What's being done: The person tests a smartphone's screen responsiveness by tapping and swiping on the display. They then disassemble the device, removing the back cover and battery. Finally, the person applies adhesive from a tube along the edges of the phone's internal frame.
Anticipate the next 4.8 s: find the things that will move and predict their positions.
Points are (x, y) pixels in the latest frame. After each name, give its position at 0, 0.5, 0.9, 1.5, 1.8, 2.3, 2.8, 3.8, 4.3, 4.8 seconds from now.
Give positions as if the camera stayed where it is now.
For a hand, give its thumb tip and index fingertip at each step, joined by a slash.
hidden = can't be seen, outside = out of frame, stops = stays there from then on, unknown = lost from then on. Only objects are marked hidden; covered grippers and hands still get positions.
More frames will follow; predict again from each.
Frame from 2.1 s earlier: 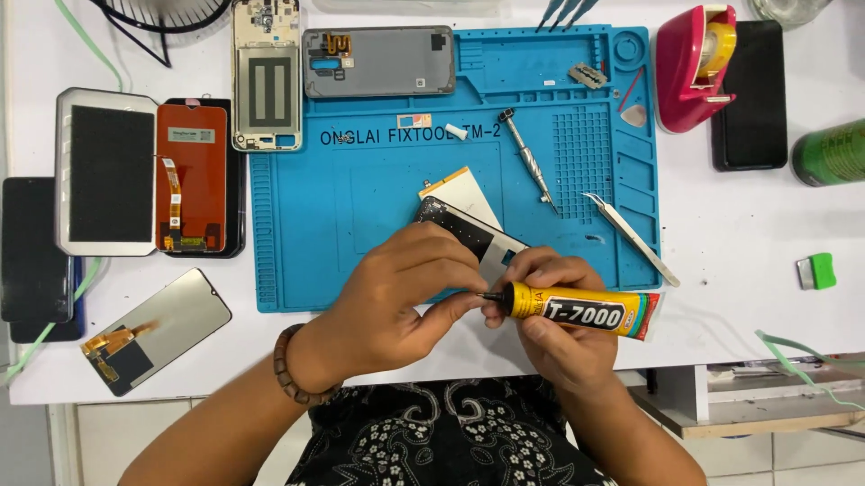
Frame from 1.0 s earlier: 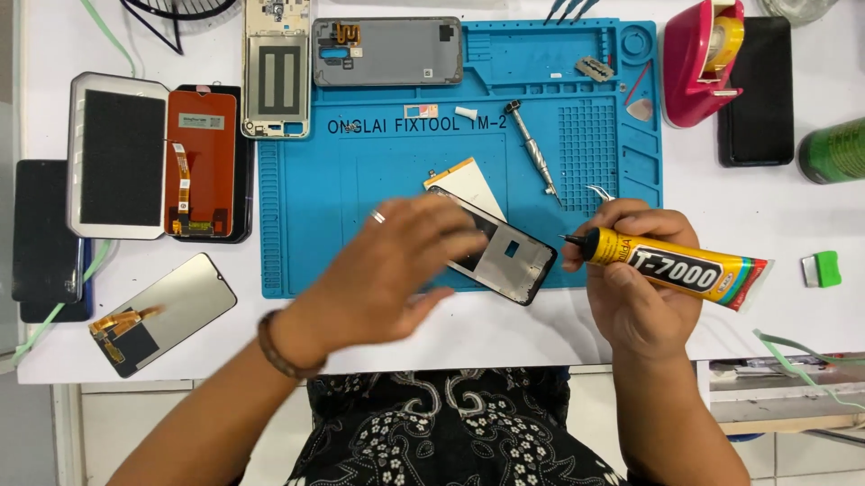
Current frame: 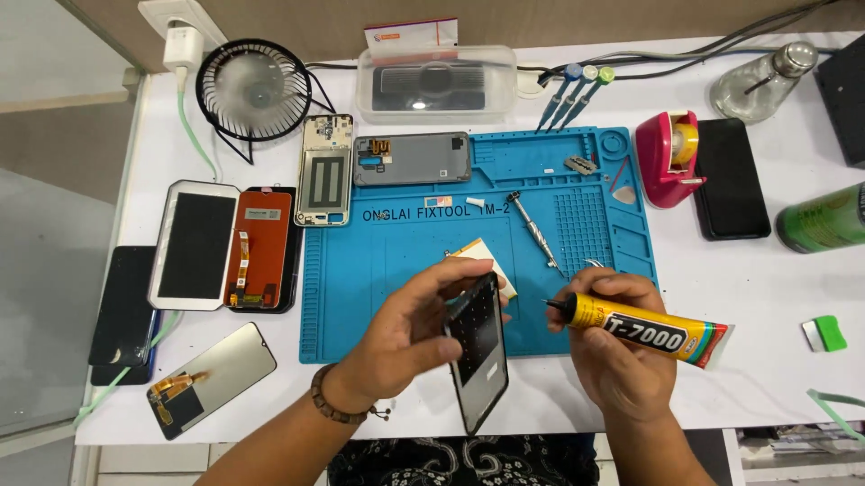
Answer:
yellow T-7000 glue tube: (642, 331) (592, 326) (577, 322) (571, 324) (568, 326) (568, 327) (567, 325) (571, 324) stops
black and silver phone frame: (477, 351) (458, 331) (438, 311) (437, 303) stops
left hand: (458, 341)/(487, 268) (427, 292)/(486, 273) stops
right hand: (591, 331)/(600, 290) (530, 321)/(540, 290) (519, 323)/(531, 291) (511, 329)/(524, 294) (506, 330)/(522, 294) (503, 332)/(520, 294) (506, 330)/(522, 295) (510, 326)/(525, 296) (516, 324)/(527, 294) (521, 320)/(530, 295)

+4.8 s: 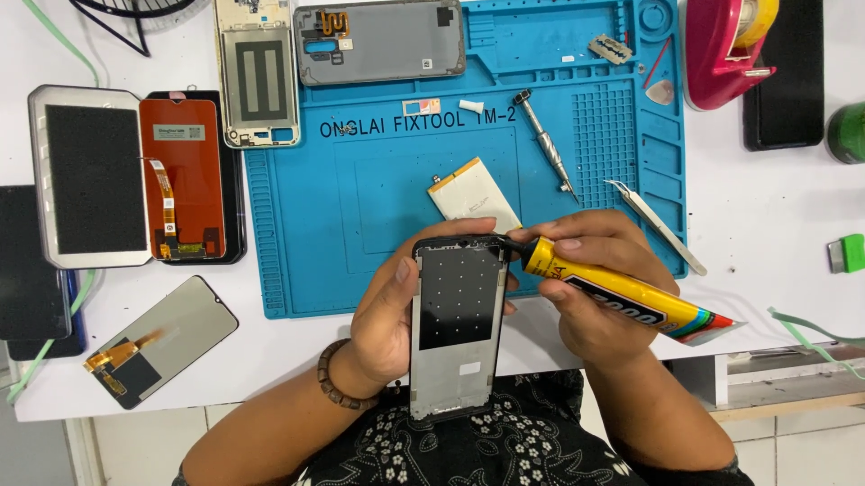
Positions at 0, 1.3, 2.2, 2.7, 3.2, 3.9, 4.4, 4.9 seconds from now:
yellow T-7000 glue tube: (622, 288) (497, 285) (435, 260) (435, 256) (433, 263) (442, 269) stops
black and silver phone frame: (457, 327) (406, 314) (366, 300) stops
left hand: (412, 258)/(489, 228) (359, 260)/(398, 202) (358, 283)/(338, 209) (361, 285)/(343, 213) (363, 281)/(344, 211) (358, 283)/(336, 212) stops
right hand: (546, 286)/(557, 250) (444, 254)/(448, 234) (391, 250)/(382, 222) (391, 248)/(379, 218) (397, 254)/(381, 230) (400, 259)/(392, 232) (397, 255)/(387, 227) (400, 258)/(390, 234)

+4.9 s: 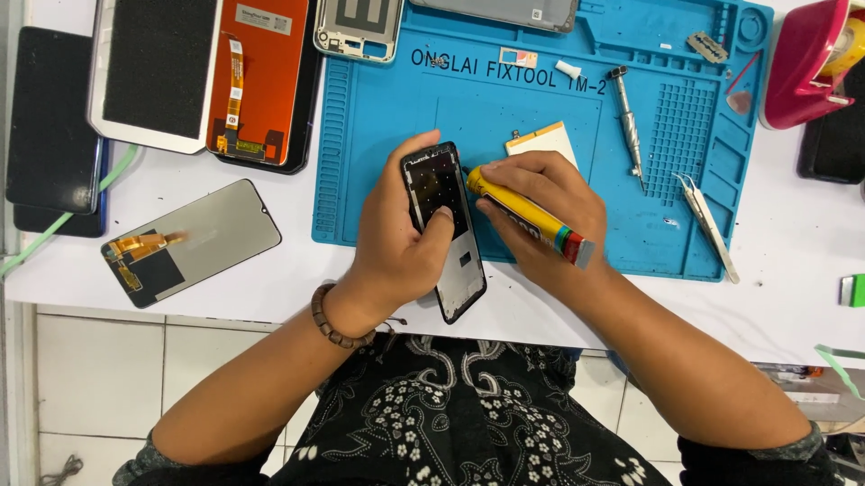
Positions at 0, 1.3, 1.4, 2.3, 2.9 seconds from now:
yellow T-7000 glue tube: (528, 215) (532, 221) (532, 222) (541, 250) (542, 244)
right hand: (482, 199)/(486, 169) (486, 199)/(486, 173) (488, 200)/(486, 176) (498, 224)/(496, 202) (493, 222)/(498, 196)

